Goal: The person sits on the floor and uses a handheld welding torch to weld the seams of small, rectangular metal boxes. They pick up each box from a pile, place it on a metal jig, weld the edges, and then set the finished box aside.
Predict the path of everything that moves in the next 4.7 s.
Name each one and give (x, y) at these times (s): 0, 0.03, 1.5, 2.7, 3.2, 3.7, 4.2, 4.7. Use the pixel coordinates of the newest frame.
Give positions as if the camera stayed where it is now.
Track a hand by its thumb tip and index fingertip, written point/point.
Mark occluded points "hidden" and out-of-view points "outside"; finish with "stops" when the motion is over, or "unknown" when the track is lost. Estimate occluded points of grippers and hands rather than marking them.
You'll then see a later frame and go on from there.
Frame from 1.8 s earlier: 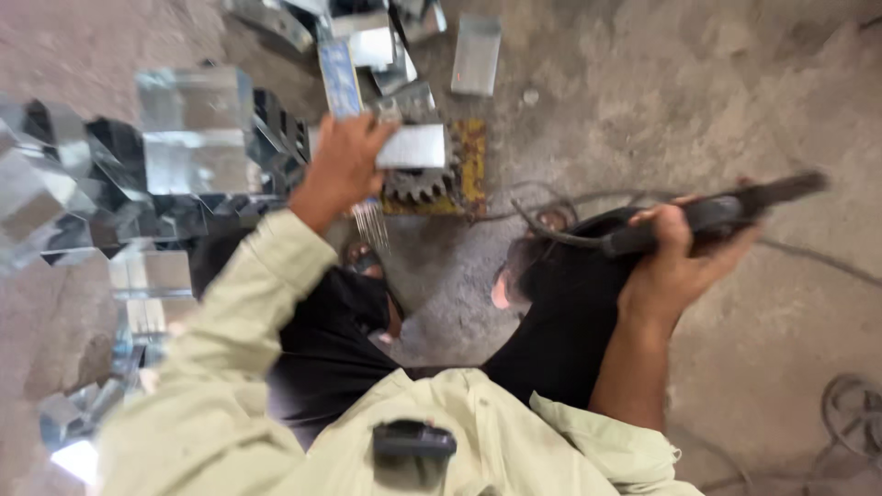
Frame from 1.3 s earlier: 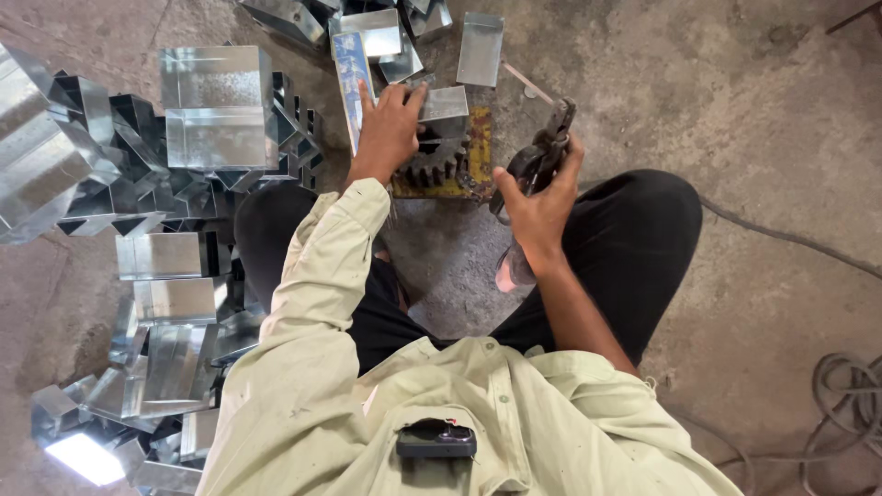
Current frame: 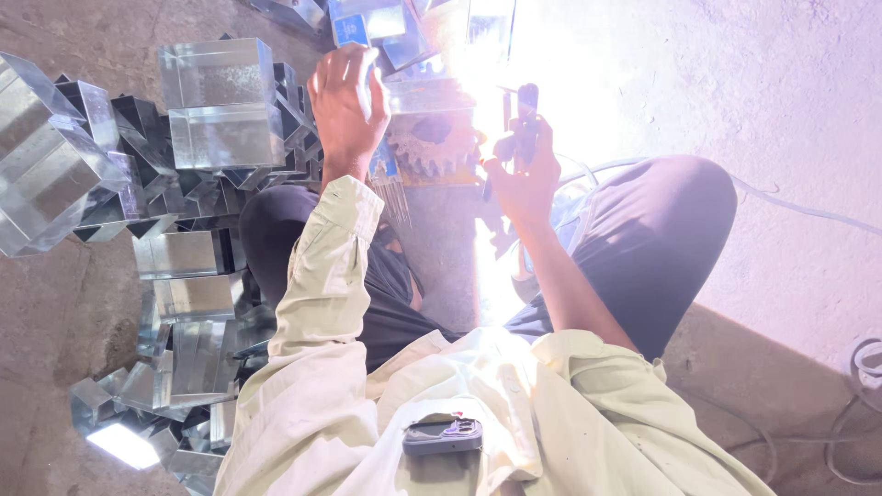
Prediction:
black welding electrode holder: (521, 138) (521, 138) (533, 141) (510, 151) (509, 151) (512, 149) stops
left hand: (372, 87)/(366, 56) (373, 94)/(361, 51) (398, 76)/(375, 38) (411, 96)/(423, 100) (408, 91)/(417, 106) stops
right hand: (488, 157)/(525, 115) (489, 157)/(526, 117) (502, 153)/(534, 129) (482, 174)/(519, 121) (485, 177)/(521, 127) (490, 173)/(523, 129) (487, 172)/(510, 124) (493, 173)/(513, 131)

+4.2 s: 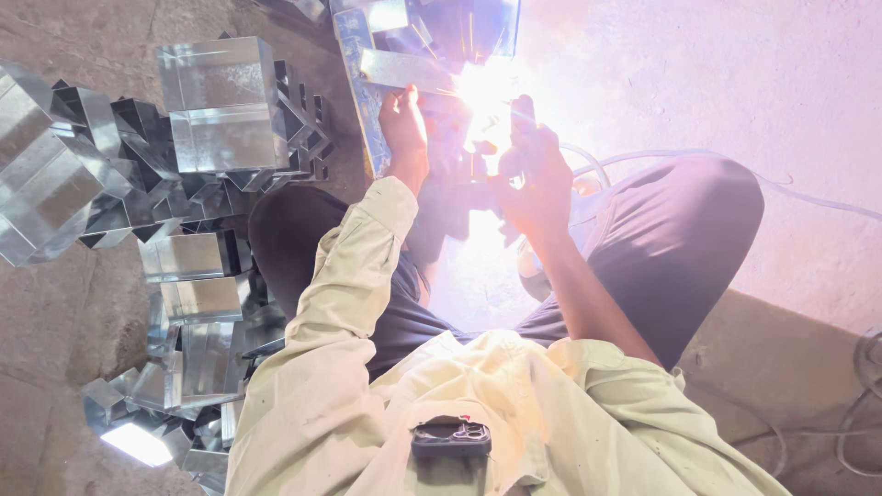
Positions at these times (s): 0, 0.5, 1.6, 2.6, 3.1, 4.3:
black welding electrode holder: (520, 145) (523, 142) (550, 159) (521, 167) (522, 167) (528, 143)
rectangular sheet-metal box: (420, 80) (422, 80) (409, 102) (63, 204) (14, 125) (14, 125)
rectangular sheet-metal box: hidden hidden hidden hidden (111, 205) (428, 103)
left hand: (410, 88)/(418, 95) (413, 86)/(420, 94) (402, 57)/(401, 55) (115, 269)/(69, 257) (117, 213)/(86, 214) (424, 127)/(429, 68)
right hand: (495, 171)/(519, 122) (501, 173)/(522, 129) (515, 172)/(548, 143) (498, 182)/(519, 154) (497, 182)/(533, 147) (502, 162)/(538, 127)

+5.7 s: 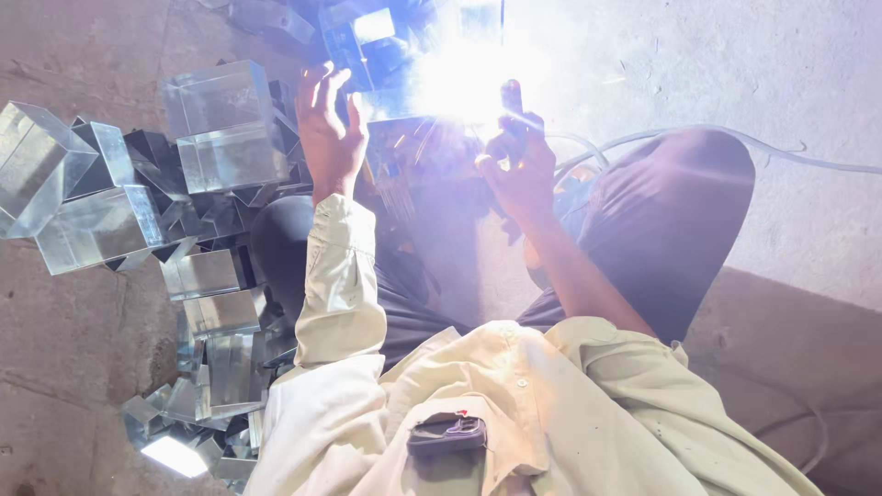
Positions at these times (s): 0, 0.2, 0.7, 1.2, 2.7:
black welding electrode holder: (509, 132) (510, 132) (517, 130) (508, 132) (539, 131)
rectangular sheet-metal box: (407, 105) (405, 106) (403, 108) (408, 106) (382, 78)
left hand: (352, 99)/(345, 75) (354, 101)/(345, 77) (333, 90)/(311, 60) (351, 91)/(336, 58) (382, 115)/(385, 109)
right hand: (482, 158)/(504, 120) (488, 162)/(499, 138) (489, 148)/(521, 114) (484, 153)/(516, 114) (511, 143)/(545, 112)

